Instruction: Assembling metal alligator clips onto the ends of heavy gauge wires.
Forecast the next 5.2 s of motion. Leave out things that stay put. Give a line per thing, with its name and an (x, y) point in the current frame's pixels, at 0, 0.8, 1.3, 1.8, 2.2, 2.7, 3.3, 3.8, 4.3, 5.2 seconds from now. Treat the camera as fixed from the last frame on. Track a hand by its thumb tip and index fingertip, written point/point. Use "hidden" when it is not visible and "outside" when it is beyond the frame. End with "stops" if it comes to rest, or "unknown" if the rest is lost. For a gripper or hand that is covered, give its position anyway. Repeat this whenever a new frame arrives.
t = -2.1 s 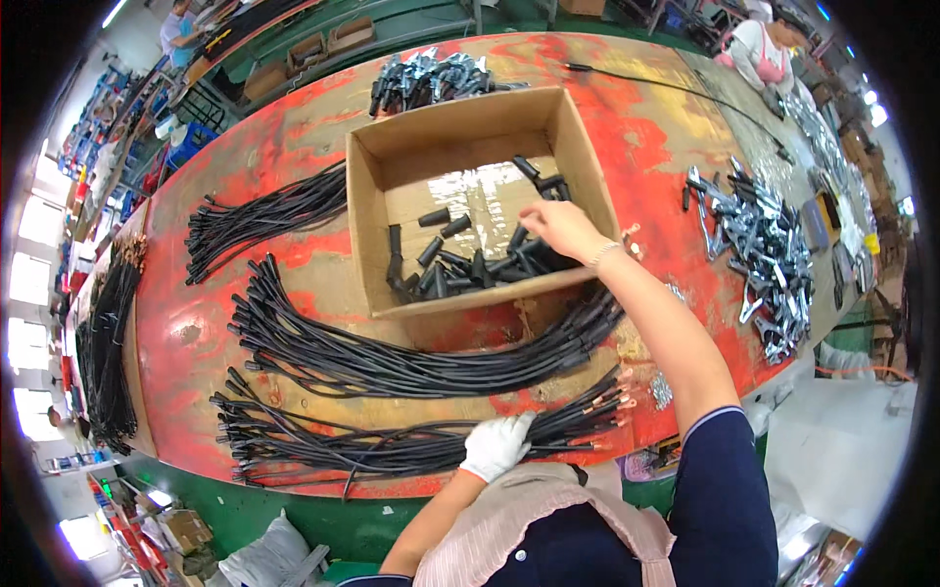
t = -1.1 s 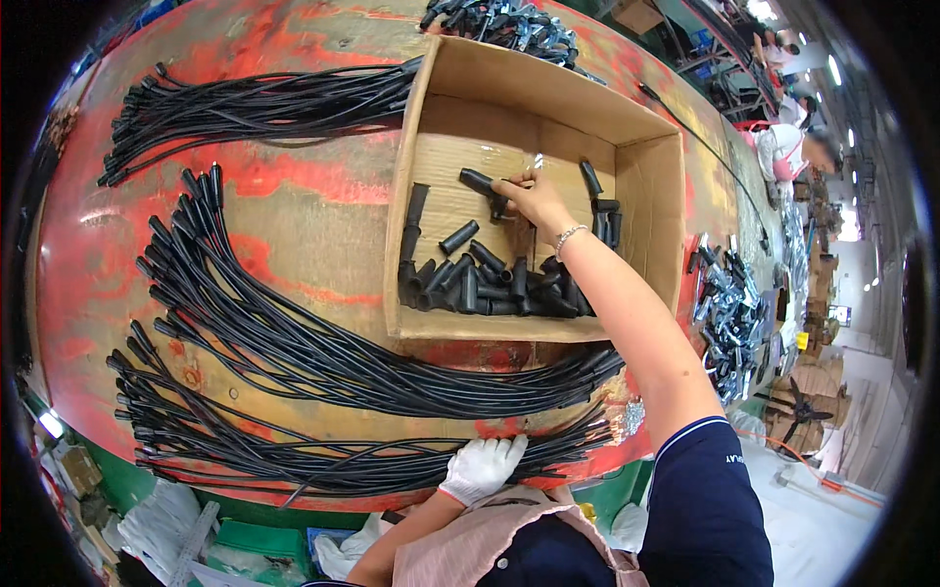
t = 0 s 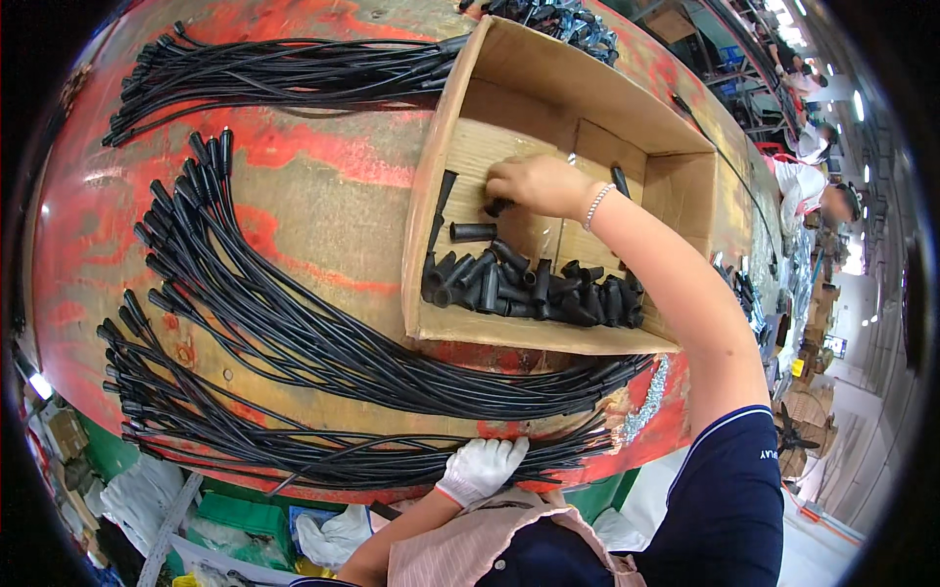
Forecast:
bundle of black cables with copper lugs: (360, 461) (358, 463) (360, 461) (362, 460) (398, 460) (450, 484) (448, 494) stops
handful of black rubber sleeves: (499, 203) (477, 181) (503, 181) (452, 211) (574, 226) (662, 475) (657, 486) (661, 500) (652, 514) (550, 510)
left hand: (509, 460)/(521, 439) (510, 459)/(522, 439) (509, 459)/(520, 438) (507, 458)/(519, 439) (505, 463)/(510, 434) (498, 484)/(487, 458) (473, 510)/(471, 482) (474, 509)/(469, 488) (480, 507)/(479, 485) (485, 495)/(486, 470)
right hand: (505, 202)/(485, 194) (454, 193)/(463, 179) (487, 177)/(472, 159) (422, 222)/(442, 220) (557, 224)/(556, 211) (670, 469)/(675, 452) (671, 482)/(672, 467) (674, 493)/(672, 483) (661, 507)/(660, 497) (543, 517)/(540, 499)

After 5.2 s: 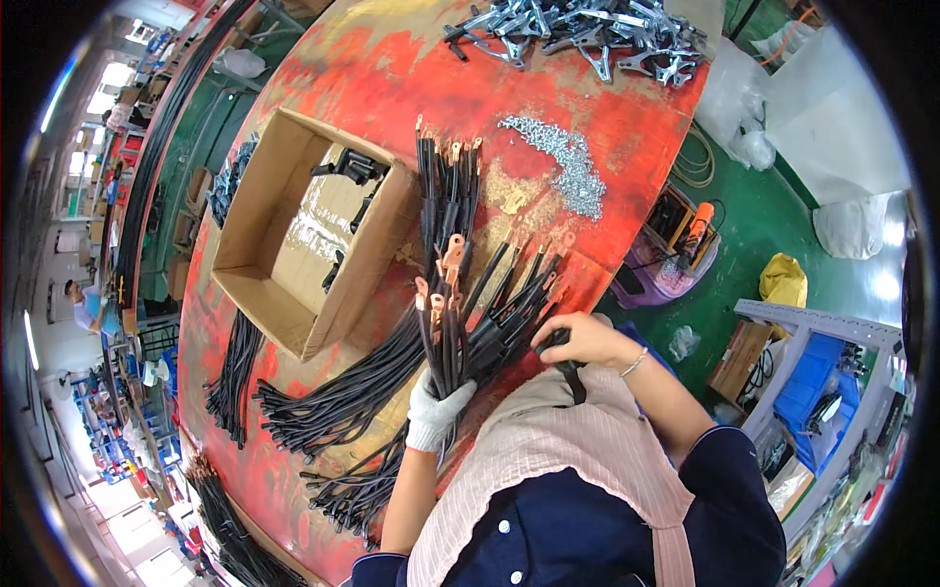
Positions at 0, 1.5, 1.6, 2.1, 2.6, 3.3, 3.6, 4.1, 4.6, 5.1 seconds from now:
handful of black rubber sleeves: (554, 340) (555, 248) (563, 250) (557, 240) (538, 245) (500, 361) (560, 327) (564, 226) (551, 212) (514, 304)
right hand: (541, 355)/(535, 341) (532, 256)/(542, 229) (539, 263)/(550, 238) (532, 249)/(535, 228) (510, 268)/(514, 236) (502, 387)/(501, 365) (549, 350)/(543, 328) (568, 200)/(562, 202) (559, 188)/(549, 177) (487, 323)/(489, 301)

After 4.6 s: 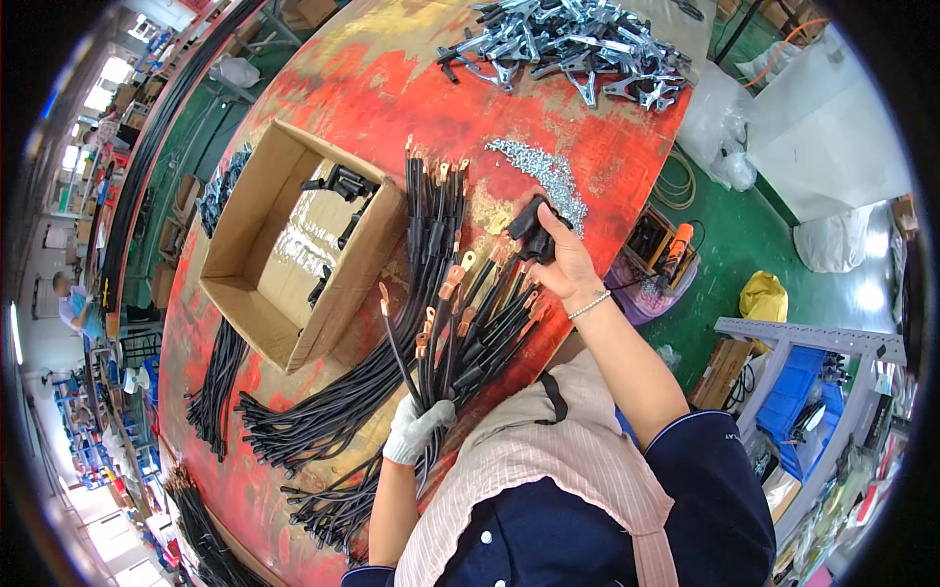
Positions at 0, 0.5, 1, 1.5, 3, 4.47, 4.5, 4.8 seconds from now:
handful of black rubber sleeves: (535, 232) (497, 321) (548, 330) (514, 287) (483, 359) (530, 255) (530, 255) (517, 276)
left hand: (448, 404)/(449, 397) (462, 399)/(452, 380) (455, 389)/(443, 372) (459, 390)/(450, 372) (467, 391)/(459, 368) (463, 385)/(455, 379) stops
right hand: (543, 209)/(534, 198) (471, 339)/(473, 318) (537, 322)/(525, 307) (513, 264)/(509, 258) (459, 377)/(470, 345) (531, 237)/(536, 233) (529, 239)/(535, 232) (501, 284)/(505, 259)

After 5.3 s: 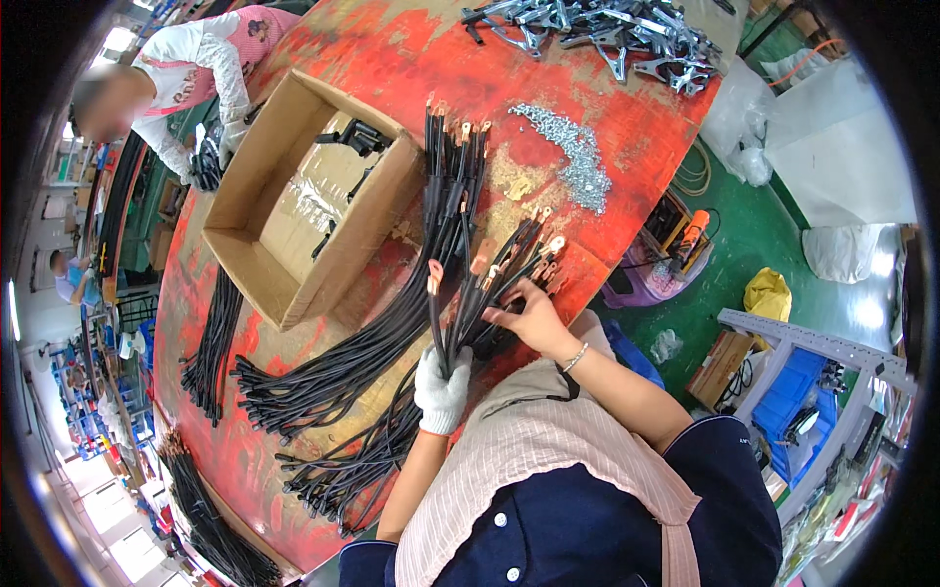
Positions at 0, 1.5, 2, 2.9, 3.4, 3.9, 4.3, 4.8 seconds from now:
handful of black rubber sleeves: (510, 307) (528, 234) (530, 230) (492, 322) (488, 328) (484, 335) (563, 251) (540, 252)
left hand: (467, 352)/(459, 344) (478, 332)/(466, 330) (477, 332)/(465, 327) (471, 336)/(464, 329) (469, 334)/(461, 324) (469, 338)/(460, 329) (479, 341)/(472, 325) (493, 338)/(480, 323)
right hand: (483, 319)/(494, 301) (535, 233)/(532, 215) (536, 230)/(529, 210) (491, 337)/(496, 320) (518, 308)/(518, 302) (481, 345)/(486, 339) (549, 245)/(552, 245) (538, 226)/(537, 230)

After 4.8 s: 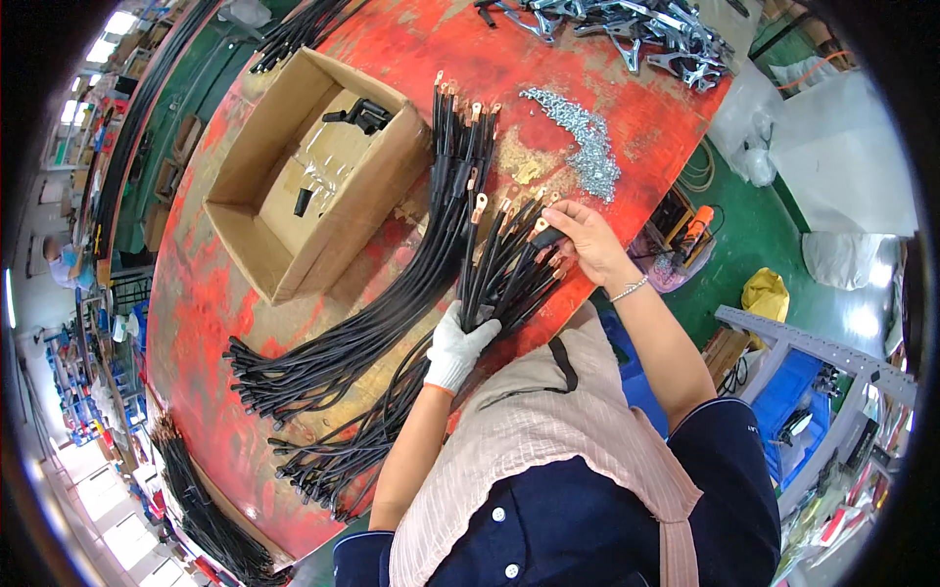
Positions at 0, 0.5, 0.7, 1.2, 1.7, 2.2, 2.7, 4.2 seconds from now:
bundle of black cables with copper lugs: (444, 355) (442, 351) (441, 352) (442, 352) (429, 365) (430, 362) (412, 381) (416, 398)
handful of black rubber sleeves: (549, 236) (579, 199) (575, 209) (562, 227) (553, 233) (545, 235) hidden hidden
left hand: (497, 324)/(484, 308) (490, 325)/(479, 313) (491, 323)/(480, 314) (491, 326)/(481, 316) (484, 327)/(471, 315) (483, 328)/(473, 321) (480, 329)/(466, 324) (497, 309)/(490, 300)
right hand: (548, 210)/(547, 214) (592, 199)/(583, 190) (584, 205)/(579, 191) (562, 226)/(553, 209) (553, 247)/(550, 225) (531, 250)/(532, 232) (500, 307)/(500, 299) (370, 108)/(359, 100)

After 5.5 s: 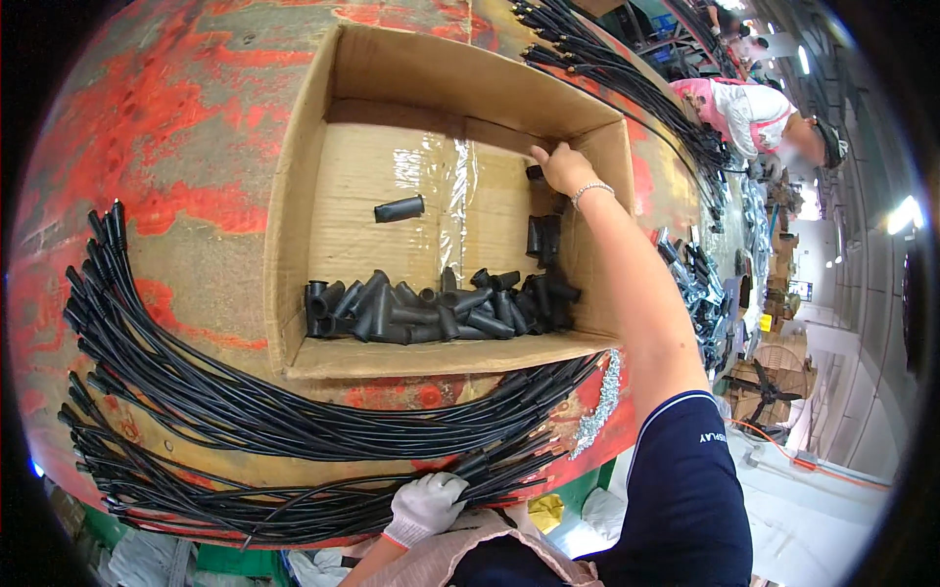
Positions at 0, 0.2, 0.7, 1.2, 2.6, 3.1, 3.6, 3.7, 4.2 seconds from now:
bundle of black cables with copper lugs: (320, 511) (318, 511) (321, 509) (314, 507) (387, 528) (383, 526) stops
handful of black rubber sleeves: (539, 176) (541, 173) (405, 203) (512, 199) (574, 471) (577, 461) (576, 461) (575, 464) (575, 474)
left hand: (464, 497)/(462, 486) (464, 499)/(464, 486) (464, 496)/(463, 484) (465, 497)/(460, 482) (446, 512)/(438, 494) stops
right hand: (533, 151)/(555, 149) (525, 148)/(538, 142) (394, 200)/(422, 189) (502, 148)/(496, 148) (591, 455)/(583, 445) (593, 453)/(587, 433) (591, 452)/(589, 430) (586, 456)/(583, 435) (580, 468)/(581, 454)

